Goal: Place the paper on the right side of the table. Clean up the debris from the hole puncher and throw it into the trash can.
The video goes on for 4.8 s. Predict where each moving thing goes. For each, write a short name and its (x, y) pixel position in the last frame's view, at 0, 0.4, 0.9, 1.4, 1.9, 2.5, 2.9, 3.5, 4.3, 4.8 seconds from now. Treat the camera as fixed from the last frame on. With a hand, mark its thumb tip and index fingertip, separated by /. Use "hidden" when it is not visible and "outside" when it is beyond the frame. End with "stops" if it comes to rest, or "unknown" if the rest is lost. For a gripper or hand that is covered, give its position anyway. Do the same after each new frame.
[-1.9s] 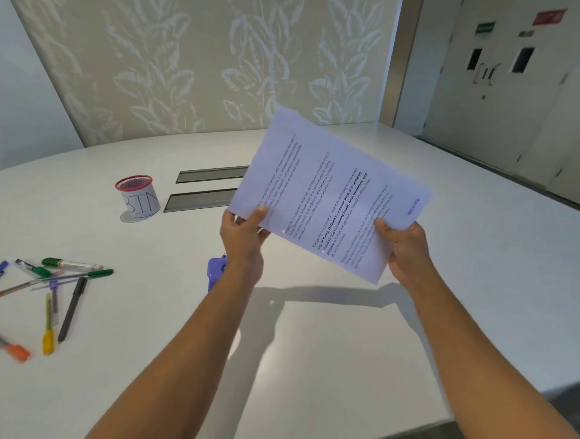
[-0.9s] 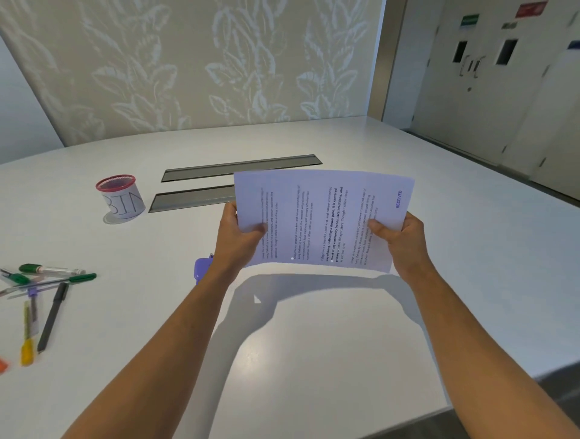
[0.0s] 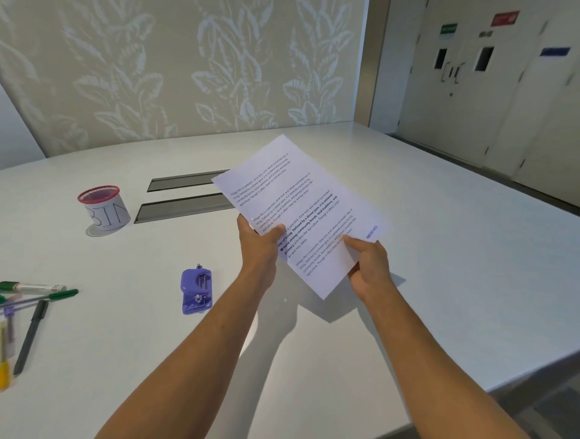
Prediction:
printed paper sheets: (301, 213) (311, 228) (329, 224) stops
purple hole puncher: (197, 290) (197, 290) (197, 290) (197, 290) (197, 290) (197, 290) (197, 291) (172, 281) (135, 302) (132, 300)
left hand: (283, 230)/(263, 212) (291, 232)/(275, 213) (302, 229)/(293, 220) (306, 226)/(301, 223) (307, 228)/(305, 229) (244, 224)/(238, 223) (196, 263)/(183, 262) (166, 263)/(164, 266) (133, 275)/(120, 274) (197, 276)/(202, 277)
right hand: (343, 239)/(350, 226) (373, 239)/(371, 228) (379, 240)/(378, 231) (380, 235)/(383, 228) (376, 234)/(382, 227) (287, 235)/(291, 224) (239, 269)/(248, 260) (240, 272)/(253, 271) (240, 271)/(252, 278) (239, 243)/(233, 249)

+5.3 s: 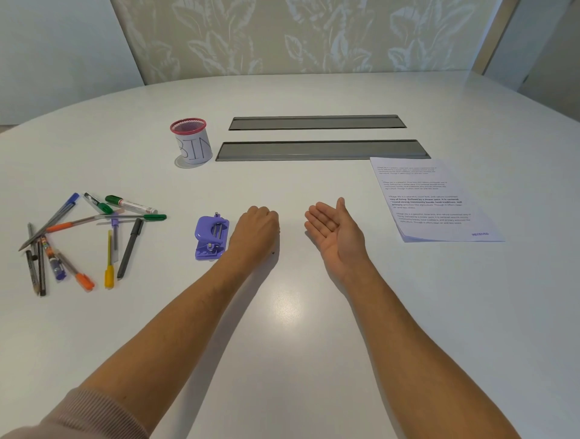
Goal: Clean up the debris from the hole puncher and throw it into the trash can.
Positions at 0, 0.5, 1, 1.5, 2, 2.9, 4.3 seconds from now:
tiny punched paper scrap: (273, 253) hidden hidden hidden (278, 256) hidden (329, 236)
left hand: (271, 222)/(271, 224) (292, 216)/(292, 220) (322, 218)/(336, 222) (285, 218)/(288, 217) (271, 250)/(276, 250) (264, 244)/(265, 247) (308, 208)/(308, 208)

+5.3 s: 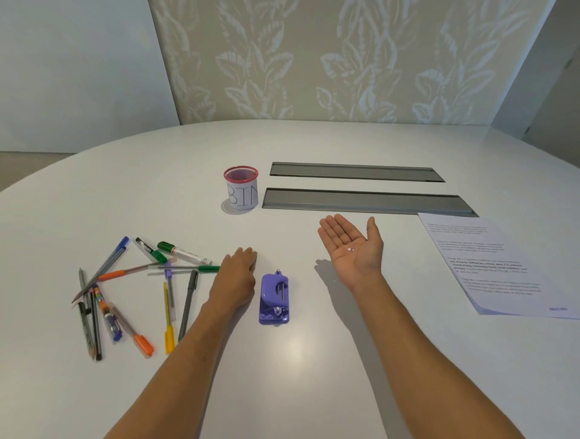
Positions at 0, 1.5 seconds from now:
left hand: (242, 271)/(251, 267) (247, 255)/(253, 238)
right hand: (363, 213)/(329, 217) (249, 117)/(247, 123)

